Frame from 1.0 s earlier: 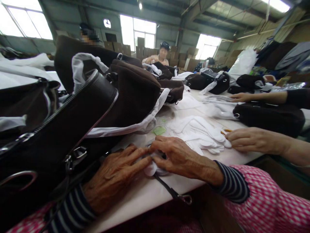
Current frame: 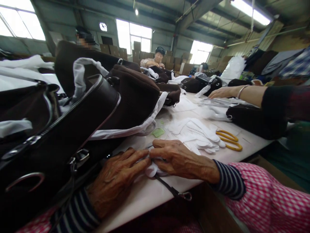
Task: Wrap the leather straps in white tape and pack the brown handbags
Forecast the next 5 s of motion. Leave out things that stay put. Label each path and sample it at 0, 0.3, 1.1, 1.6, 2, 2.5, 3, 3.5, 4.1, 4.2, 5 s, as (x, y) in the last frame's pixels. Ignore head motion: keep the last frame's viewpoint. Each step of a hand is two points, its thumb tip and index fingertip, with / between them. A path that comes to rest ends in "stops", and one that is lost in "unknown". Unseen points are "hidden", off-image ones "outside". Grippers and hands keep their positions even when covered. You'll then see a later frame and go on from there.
coiled leather strap wrapped in white tape: (154, 166) (153, 166) (155, 164) (156, 164) (157, 163) (156, 165) (155, 165) (155, 165) (154, 165) (155, 165) (161, 162)
right hand: (157, 159)/(152, 161) (158, 159)/(151, 161) (160, 160)/(159, 161) (161, 159)/(163, 160) (159, 159)/(157, 156) (158, 161)/(156, 163) (156, 161)/(156, 161) (160, 161)/(154, 164) (158, 159)/(153, 160) (160, 159)/(154, 163) (151, 158)/(157, 153)

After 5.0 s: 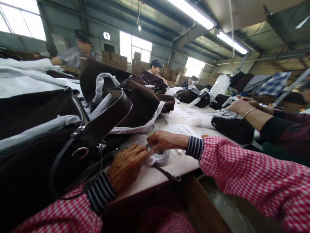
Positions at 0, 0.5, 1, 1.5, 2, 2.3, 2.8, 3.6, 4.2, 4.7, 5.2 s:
coiled leather strap wrapped in white tape: (158, 156) (159, 155) (159, 153) (159, 154) (158, 152) (161, 152) (161, 141) (157, 149) stops
left hand: (138, 161)/(150, 158) (145, 159)/(152, 162) (147, 160)/(157, 160) (147, 162)/(154, 165) (146, 159)/(153, 160) (144, 159)/(156, 151) (160, 142)/(156, 130) (157, 152)/(153, 138) (159, 149)/(153, 140) stops
right hand: (150, 153)/(155, 149) (154, 150)/(157, 150) (153, 152)/(157, 145) (154, 151)/(159, 144) (153, 150)/(159, 145) (172, 156)/(163, 148) (168, 138)/(168, 141) (157, 144)/(156, 145) (161, 147)/(158, 152) (158, 151)/(156, 154) (156, 149)/(158, 151)

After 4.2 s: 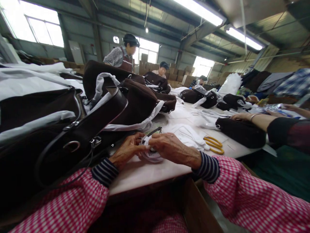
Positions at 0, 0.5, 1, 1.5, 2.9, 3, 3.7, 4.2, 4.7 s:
coiled leather strap wrapped in white tape: (152, 150) (153, 149) (155, 149) (159, 149) (158, 147) (158, 147) (155, 151) (153, 153) (154, 154)
left hand: (152, 148)/(149, 139) (152, 150)/(149, 139) (153, 150)/(149, 142) (153, 149)/(151, 141) (152, 145)/(150, 138) (152, 144)/(150, 137) (151, 154)/(149, 140) (148, 157)/(146, 145) (146, 153)/(147, 147)
right hand: (156, 146)/(153, 151) (152, 150)/(150, 152) (151, 148)/(154, 150) (152, 150)/(156, 131) (165, 144)/(163, 126) (165, 146)/(162, 126) (158, 158)/(154, 132) (157, 158)/(151, 134) (157, 156)/(153, 140)

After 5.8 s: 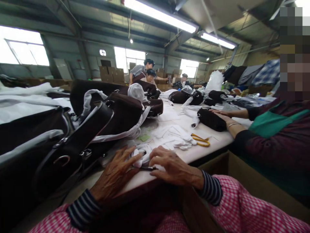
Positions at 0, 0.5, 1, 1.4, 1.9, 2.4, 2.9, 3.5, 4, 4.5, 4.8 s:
coiled leather strap wrapped in white tape: (144, 155) (154, 136) (163, 142) (160, 142) stops
dark brown handbag with white-wrapped handles and beige lining: (36, 162) (36, 162) (36, 162) (36, 162) (36, 162) (41, 166) (6, 189) (14, 193) (38, 187) (60, 181) (68, 176)
left hand: (137, 165)/(142, 155) (148, 148)/(152, 142) unknown
right hand: (152, 171)/(150, 165) (164, 149)/(164, 152) (171, 155)/(171, 156) (163, 156)/(161, 154) (159, 153)/(159, 151) (95, 152)/(79, 143) (95, 166)/(94, 172) (70, 179)/(89, 180) (73, 157)/(86, 155) (112, 151)/(114, 149) (109, 147)/(108, 142)

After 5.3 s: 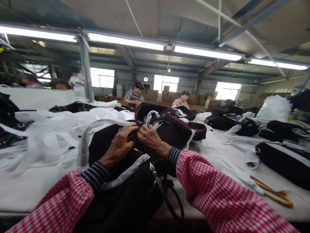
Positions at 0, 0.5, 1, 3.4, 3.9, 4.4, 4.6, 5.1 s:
dark brown handbag with white-wrapped handles and beige lining: (126, 173) (126, 174) (124, 173) (138, 158) (126, 167) (126, 162) (123, 163) (123, 159)
left hand: (132, 141)/(139, 129) (133, 139)/(142, 131) (134, 140)/(145, 137) unknown
right hand: (140, 136)/(140, 135) (145, 138)/(142, 138) (154, 154)/(151, 157) (164, 199)/(169, 201) unknown

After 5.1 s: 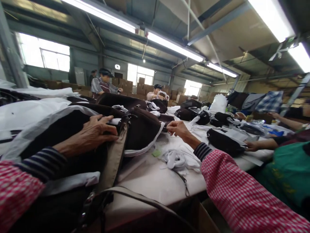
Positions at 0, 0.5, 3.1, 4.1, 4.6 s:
coiled leather strap wrapped in white tape: (175, 160) (175, 160) (175, 160) (173, 164) (133, 181)
dark brown handbag with white-wrapped handles and beige lining: (70, 168) (76, 167) hidden (60, 181) (65, 183)
right hand: (168, 128)/(166, 129) (169, 145)/(168, 146) (195, 186)/(197, 191) (165, 148)/(165, 150) (119, 152)/(115, 151)

